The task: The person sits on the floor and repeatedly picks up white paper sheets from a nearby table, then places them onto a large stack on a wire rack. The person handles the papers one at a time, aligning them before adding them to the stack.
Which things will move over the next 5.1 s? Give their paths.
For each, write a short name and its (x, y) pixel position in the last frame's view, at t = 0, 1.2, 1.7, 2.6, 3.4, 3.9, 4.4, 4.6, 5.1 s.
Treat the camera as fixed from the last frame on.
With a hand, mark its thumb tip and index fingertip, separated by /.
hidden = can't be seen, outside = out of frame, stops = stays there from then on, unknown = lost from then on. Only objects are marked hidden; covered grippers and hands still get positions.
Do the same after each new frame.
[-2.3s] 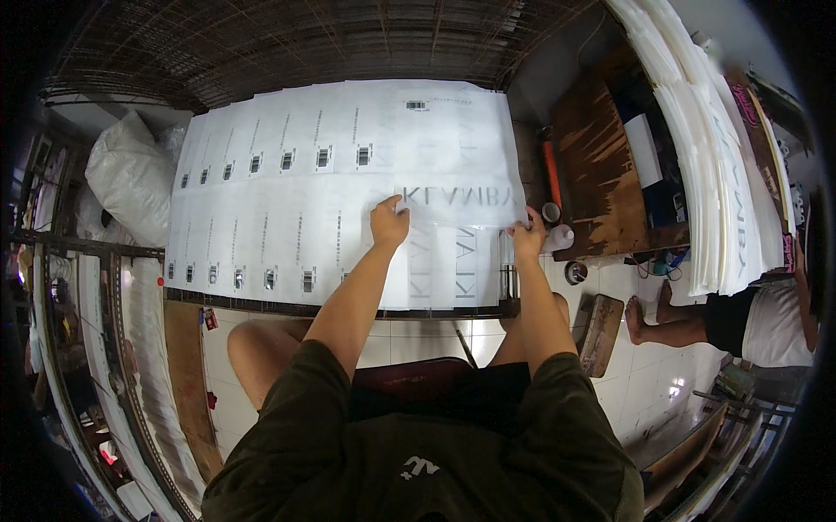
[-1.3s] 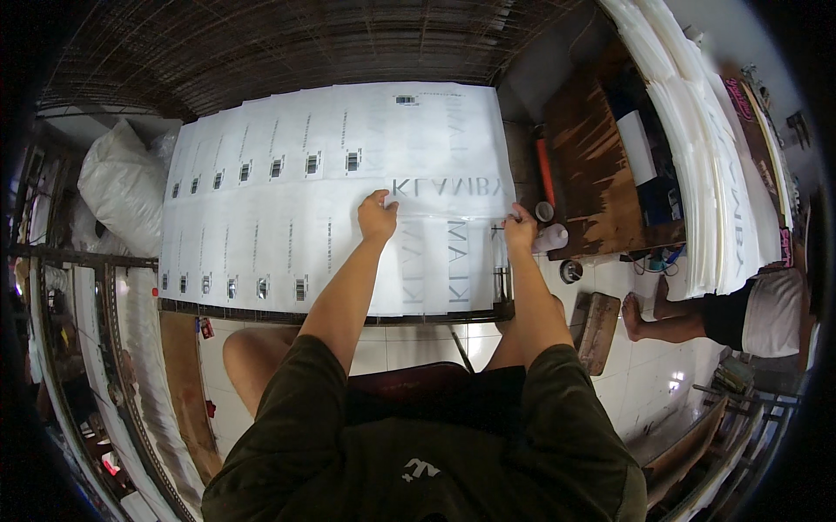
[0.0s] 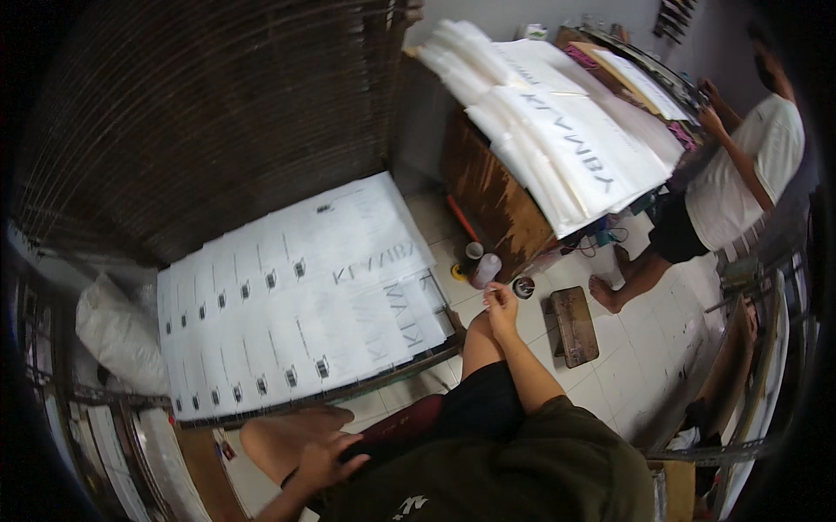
white KLAMBY printed sheet: hidden (655, 79) (584, 107) (358, 291) (384, 266) (382, 264) stops
left hand: (367, 456)/(359, 437) (388, 396)/(379, 388) (385, 402)/(374, 395) (223, 308)/(251, 280) (358, 328)/(349, 318) (361, 328)/(353, 320) (361, 327)/(352, 319) (360, 327)/(350, 320) (244, 177)/(215, 149)
right hand: (487, 293)/(488, 285) (681, 130)/(674, 140) (638, 107)/(626, 104) (416, 226)/(389, 185) (447, 282)/(441, 264) (450, 281)/(445, 269) (448, 280)/(443, 268) (447, 279)/(442, 268) (467, 283)/(469, 272)

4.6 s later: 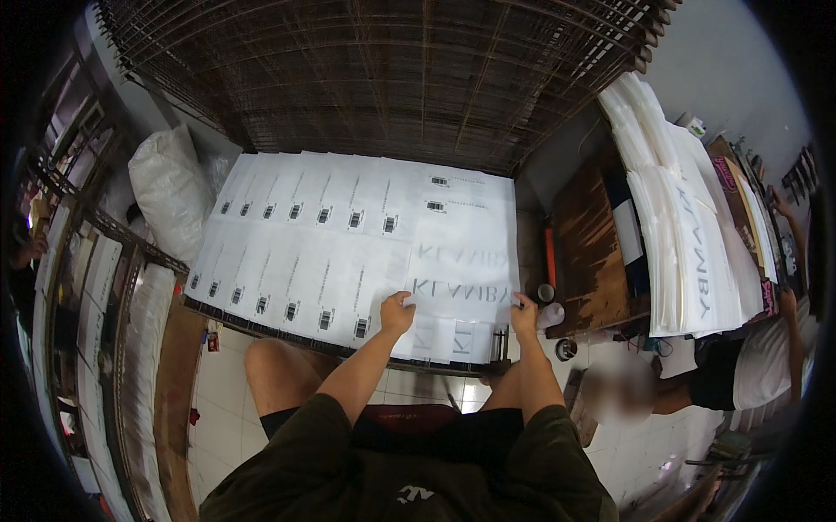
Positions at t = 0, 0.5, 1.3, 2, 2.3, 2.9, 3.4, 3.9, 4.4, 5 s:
metal wire rack shelf: (379, 85) (379, 85) (369, 237) (357, 250) (350, 247) (358, 254) stops
white KLAMBY printed sheet: hidden hidden (803, 285) (803, 285) (760, 250) (195, 277) (184, 230) (192, 202) (256, 179) (273, 187)
left hand: (413, 306)/(407, 295) (404, 111)/(392, 66) (359, 296)/(348, 296) (370, 380)/(359, 359) (375, 383)/(363, 358) (395, 387)/(385, 363) (418, 400)/(417, 374) (432, 377)/(433, 355) (463, 328)/(472, 310) (446, 325)/(457, 307)
right hand: (514, 307)/(515, 294) (533, 322)/(540, 312) (586, 376)/(593, 367) (745, 265)/(737, 266) (748, 224)/(747, 211) (334, 55)/outside (153, 183)/(143, 187) (237, 147)/(236, 134) (304, 182)/(311, 168) (322, 187)/(330, 174)

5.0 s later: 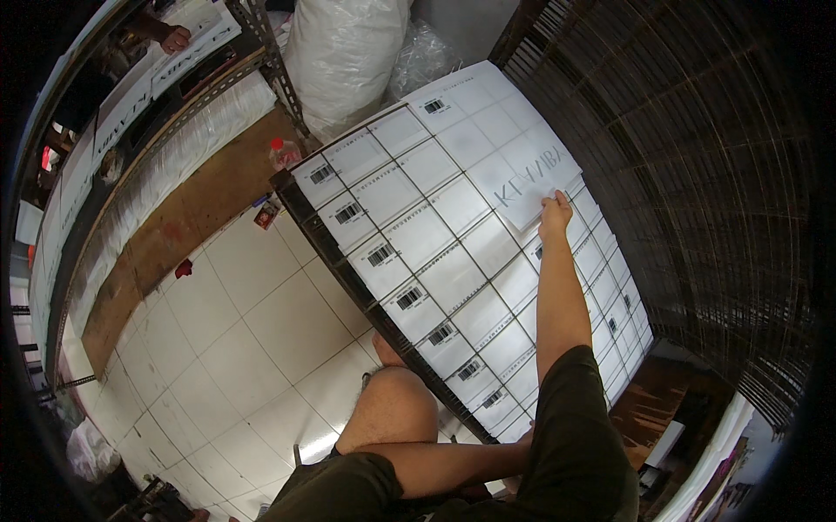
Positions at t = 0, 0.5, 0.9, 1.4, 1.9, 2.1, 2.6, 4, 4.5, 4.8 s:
white KLAMBY printed sheet: (494, 141) (495, 142) (501, 145) (458, 93) stops
white KLAMBY printed sheet: hidden hidden hidden hidden (692, 520) (691, 507) (712, 511) (645, 458) (526, 156) (519, 169)
left hand: (564, 457)/(574, 441) (568, 458)/(577, 442) (556, 462)/(563, 444) (511, 467)/(527, 439) (511, 464)/(524, 441) (513, 453)/(525, 429) (551, 467)/(573, 448) outside/(527, 519) (513, 495)/(530, 480) unknown
right hand: (543, 199)/(556, 190) (542, 201)/(557, 191) (551, 211)/(572, 199) (626, 421)/(647, 406) outside outside outside/(700, 521) (702, 452)/(706, 408) (598, 261)/(611, 232) (566, 247)/(583, 231)

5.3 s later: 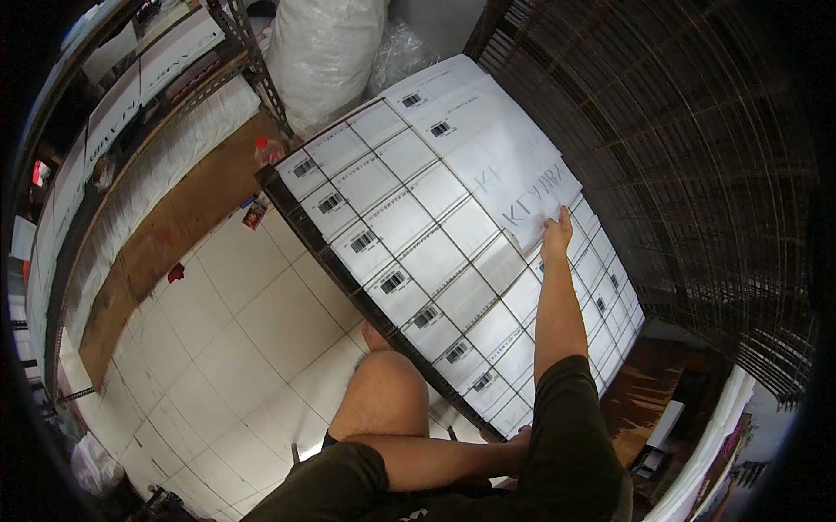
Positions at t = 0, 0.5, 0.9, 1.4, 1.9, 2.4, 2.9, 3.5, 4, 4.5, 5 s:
white KLAMBY printed sheet: (494, 157) (494, 159) (460, 111) stops
white KLAMBY printed sheet: hidden hidden hidden hidden (714, 501) outside (701, 476) (647, 396) (539, 171) (524, 191) (520, 188)
right hand: (546, 221)/(562, 206) (545, 220)/(561, 206) (547, 227)/(566, 212) (627, 403)/(647, 389) outside unknown

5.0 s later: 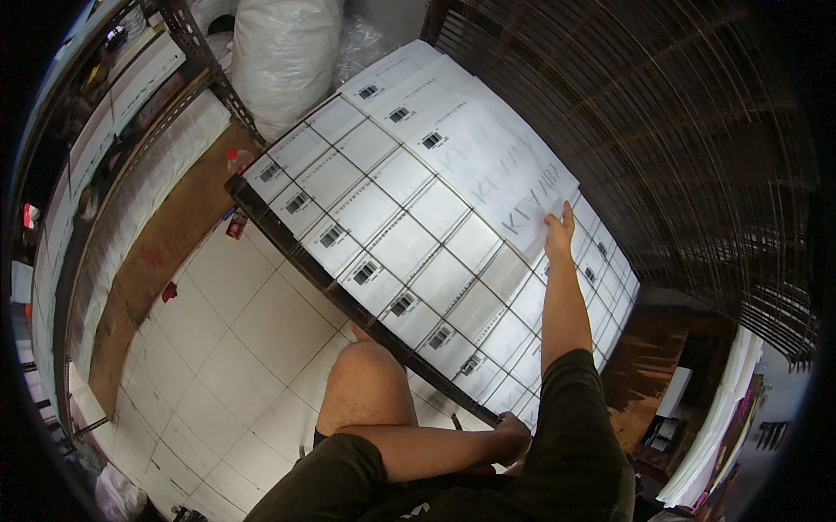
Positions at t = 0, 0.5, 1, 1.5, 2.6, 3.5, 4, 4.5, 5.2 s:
white KLAMBY printed sheet: (494, 164) (452, 115) stops
white KLAMBY printed sheet: hidden hidden hidden hidden (743, 478) (662, 494) (533, 200) (529, 195) (526, 192)
left hand: (504, 463)/(513, 445) (497, 468)/(505, 449) (480, 459)/(489, 432) (471, 441)/(483, 410) (487, 429)/(494, 401) (448, 479)/(463, 458) (480, 476)/(483, 461) (484, 464)/(488, 450) (478, 469)/(486, 451)
right hand: (547, 218)/(564, 202) (551, 286)/(573, 263) (641, 471)/(663, 470) (634, 502)/(650, 502) (745, 466)/(749, 468) (694, 432)/(708, 371) (622, 275)/(632, 241) (579, 246)/(590, 228) (578, 280)/(597, 264)

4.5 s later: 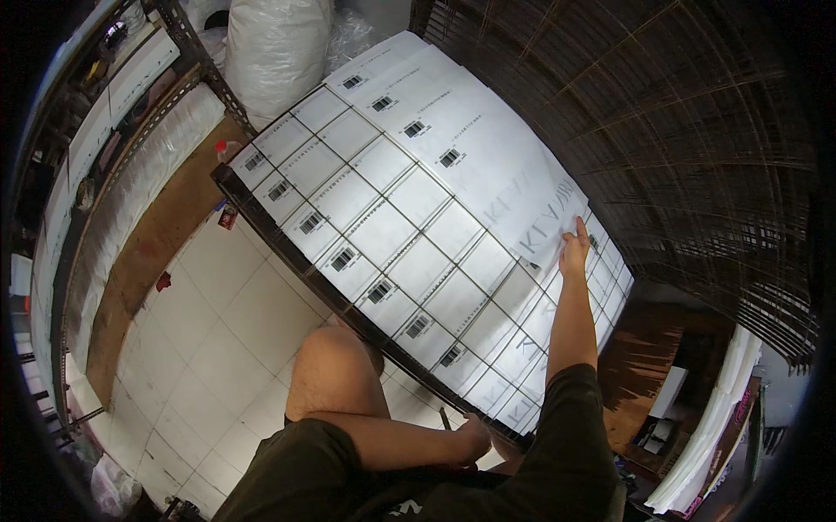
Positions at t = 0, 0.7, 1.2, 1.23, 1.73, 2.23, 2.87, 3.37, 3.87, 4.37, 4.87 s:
white KLAMBY printed sheet: hidden hidden hidden hidden hidden hidden hidden hidden hidden (626, 409) (540, 214)
left hand: (466, 459)/(471, 444) (459, 464)/(468, 445) (451, 459)/(467, 434) (450, 460)/(466, 435) (443, 439)/(460, 408) (452, 436)/(463, 403) (450, 433)/(460, 399) (451, 432)/(460, 403) (436, 452)/(446, 428) (443, 461)/(447, 441) (465, 467)/(460, 444)
right hand: (564, 235)/(576, 216) (563, 270)/(582, 254) (546, 459)/(564, 449) (540, 465)/(559, 456) (533, 464)/(553, 456) (548, 485)/(557, 476) (714, 463)/(705, 458) unknown

